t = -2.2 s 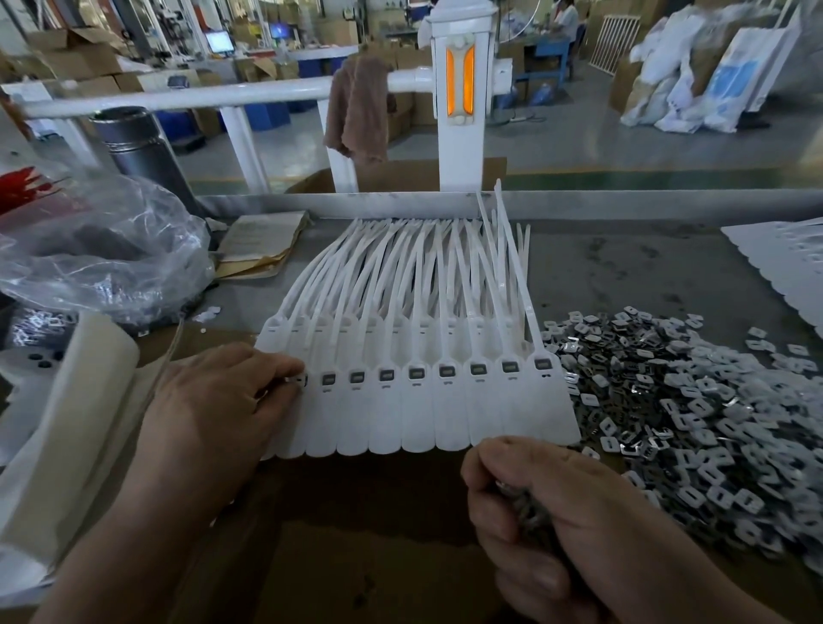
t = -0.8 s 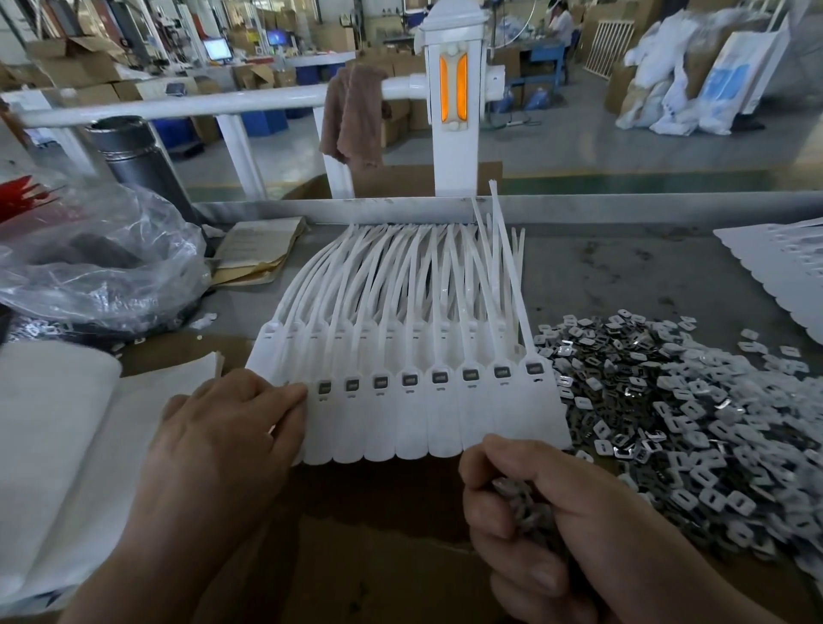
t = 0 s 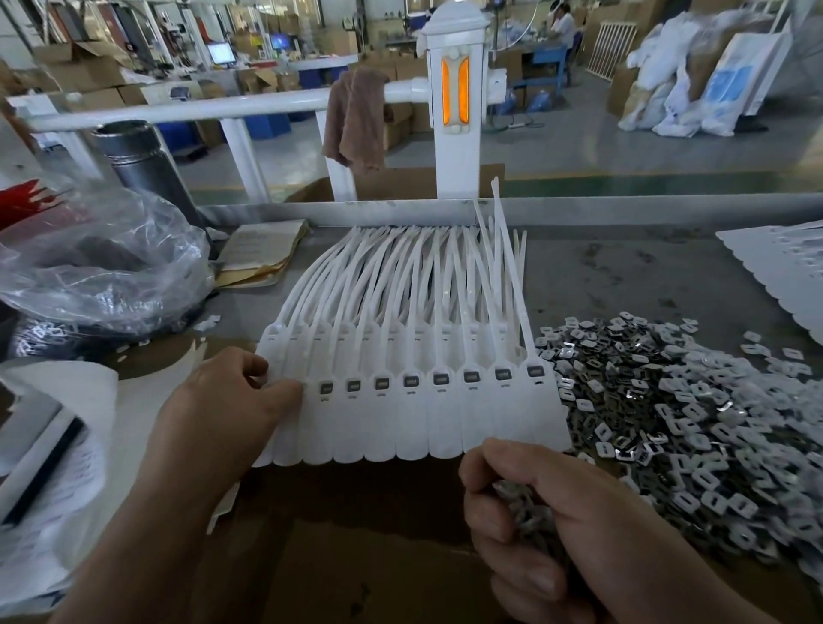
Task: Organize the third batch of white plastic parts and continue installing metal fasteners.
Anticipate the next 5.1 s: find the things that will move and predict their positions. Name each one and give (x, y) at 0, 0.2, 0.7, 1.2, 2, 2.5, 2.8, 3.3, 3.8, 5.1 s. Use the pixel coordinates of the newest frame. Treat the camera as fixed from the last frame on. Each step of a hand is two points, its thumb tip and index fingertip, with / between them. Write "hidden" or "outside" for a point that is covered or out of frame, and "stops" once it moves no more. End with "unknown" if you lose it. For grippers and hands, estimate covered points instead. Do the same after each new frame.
handful of small white square fasteners: (525, 512) (526, 512) (533, 507) (527, 511) (570, 469) (560, 465) (536, 513) (517, 537) (509, 529) (521, 532)
small white square fastener: hidden hidden hidden hidden hidden hidden hidden (466, 458) (408, 441) hidden
left hand: (300, 378)/(266, 360) (306, 384)/(267, 367) (291, 379)/(260, 359) (297, 417)/(295, 388) (619, 582)/(573, 454) (570, 514)/(553, 496) (505, 464)/(511, 472) (479, 471)/(470, 471) (420, 469)/(417, 438) (315, 404)/(319, 389)
right hand: (488, 454)/(461, 490) (488, 451)/(461, 493) (498, 444)/(470, 478) (487, 448)/(461, 484) (581, 366)/(534, 395) (579, 377)/(511, 394) (499, 448)/(457, 466) (471, 475)/(460, 513) (457, 465)/(457, 515) (453, 462)/(469, 526)

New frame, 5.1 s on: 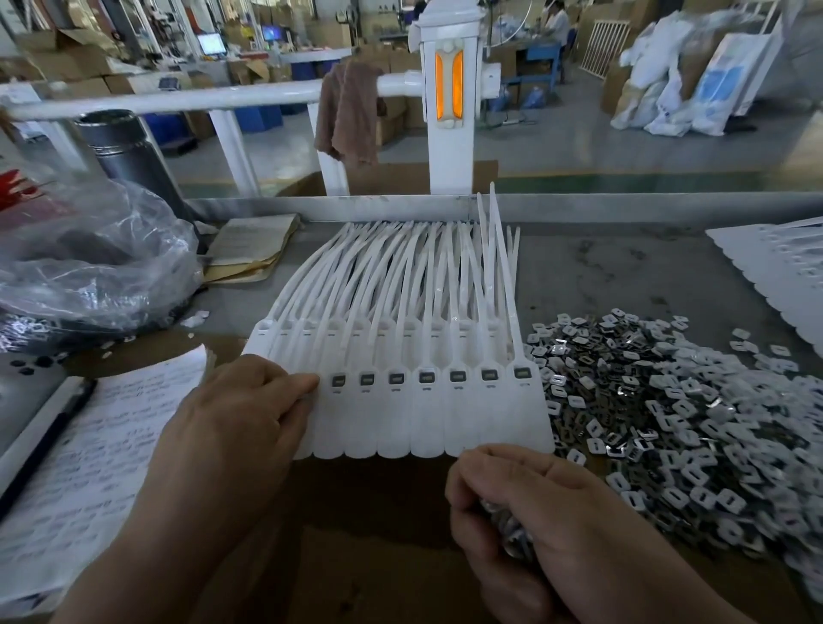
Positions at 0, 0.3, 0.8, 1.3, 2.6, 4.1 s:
handful of small white square fasteners: (511, 530) (510, 532) (508, 532) (512, 531) (552, 499) (516, 538)
small white square fastener: hidden hidden hidden hidden (526, 457) (337, 376)
left hand: (304, 401)/(309, 386) (301, 399)/(301, 374) (296, 415)/(303, 392) (305, 381)/(321, 374) (545, 479)/(537, 476) (335, 382)/(336, 373)
right hand: (442, 460)/(458, 524) (442, 460)/(458, 524) (437, 462)/(453, 523) (471, 478)/(456, 528) (535, 389)/(455, 411) (470, 481)/(436, 506)

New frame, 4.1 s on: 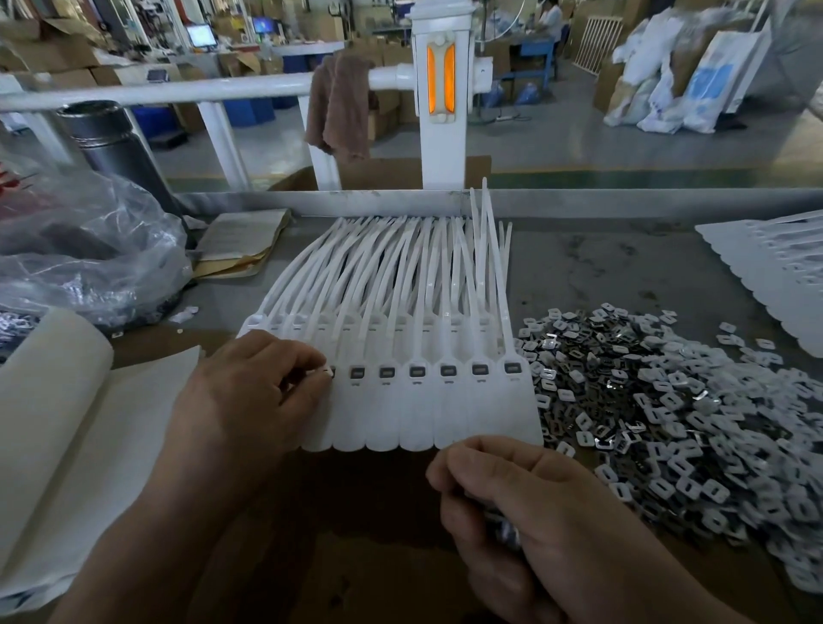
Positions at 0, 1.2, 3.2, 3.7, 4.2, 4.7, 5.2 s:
handful of small white square fasteners: (504, 529) (507, 530) hidden (510, 513) (505, 516) (497, 517) (499, 522)
small white square fastener: hidden hidden hidden (453, 454) (455, 467) (349, 367) (354, 372)
left hand: (326, 377)/(327, 368) (321, 395)/(322, 385) unknown

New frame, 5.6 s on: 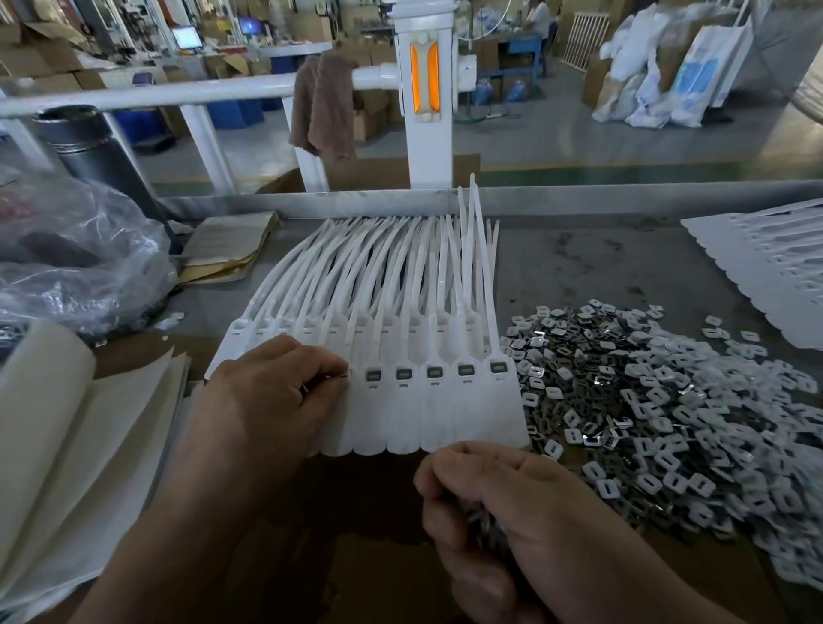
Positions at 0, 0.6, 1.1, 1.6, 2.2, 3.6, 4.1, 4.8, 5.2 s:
handful of small white square fasteners: (484, 525) (487, 530) (487, 524) (488, 465) (499, 473) (496, 515) (490, 523) stops
small white square fastener: hidden hidden hidden hidden hidden (440, 455) (375, 368) stops
left hand: (342, 382)/(348, 369) (344, 384)/(347, 375) (344, 402)/(346, 384) (441, 446)/(438, 400) (502, 464)/(488, 462) (463, 477)/(452, 461) (382, 377)/(376, 371) (383, 377)/(377, 369) (376, 373)/(376, 363)
right hand: (446, 476)/(418, 509) (447, 480)/(419, 513) (443, 466)/(418, 507) (506, 376)/(423, 404) (519, 398)/(416, 399) (448, 441)/(459, 497) (427, 453)/(418, 493) (452, 473)/(423, 496) (459, 478)/(423, 500)

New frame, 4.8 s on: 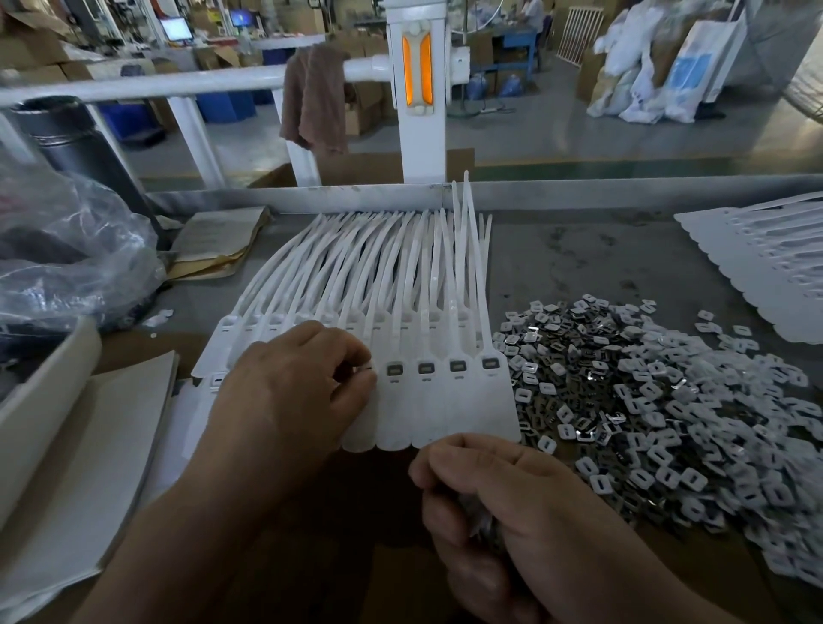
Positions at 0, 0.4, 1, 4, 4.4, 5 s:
handful of small white square fasteners: (480, 521) (482, 524) (480, 527) hidden hidden (501, 503)
left hand: (373, 373)/(368, 365) (367, 370)/(367, 359) (343, 420)/(354, 381) (476, 449)/(474, 444) (466, 449)/(451, 461) (461, 442)/(462, 424)

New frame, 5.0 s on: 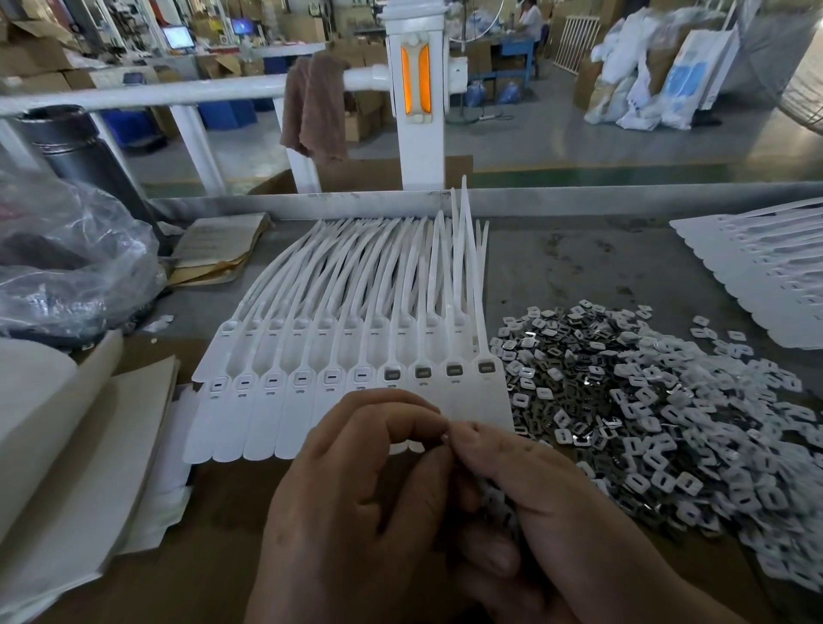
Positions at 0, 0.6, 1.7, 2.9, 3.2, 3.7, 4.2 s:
small white square fastener: (446, 436) (450, 443) (443, 460) (389, 372) hidden hidden hidden
left hand: (459, 447)/(459, 429) (454, 453)/(455, 431) (456, 484)/(458, 453) (403, 370)/(395, 350) (375, 413)/(384, 382) (368, 419)/(386, 381) (364, 415)/(378, 375)
right hand: (419, 393)/(433, 455) (439, 446)/(466, 513) (440, 435)/(460, 504) (454, 469)/(416, 495) (456, 474)/(416, 496) (456, 464)/(413, 490) (458, 470)/(428, 466)

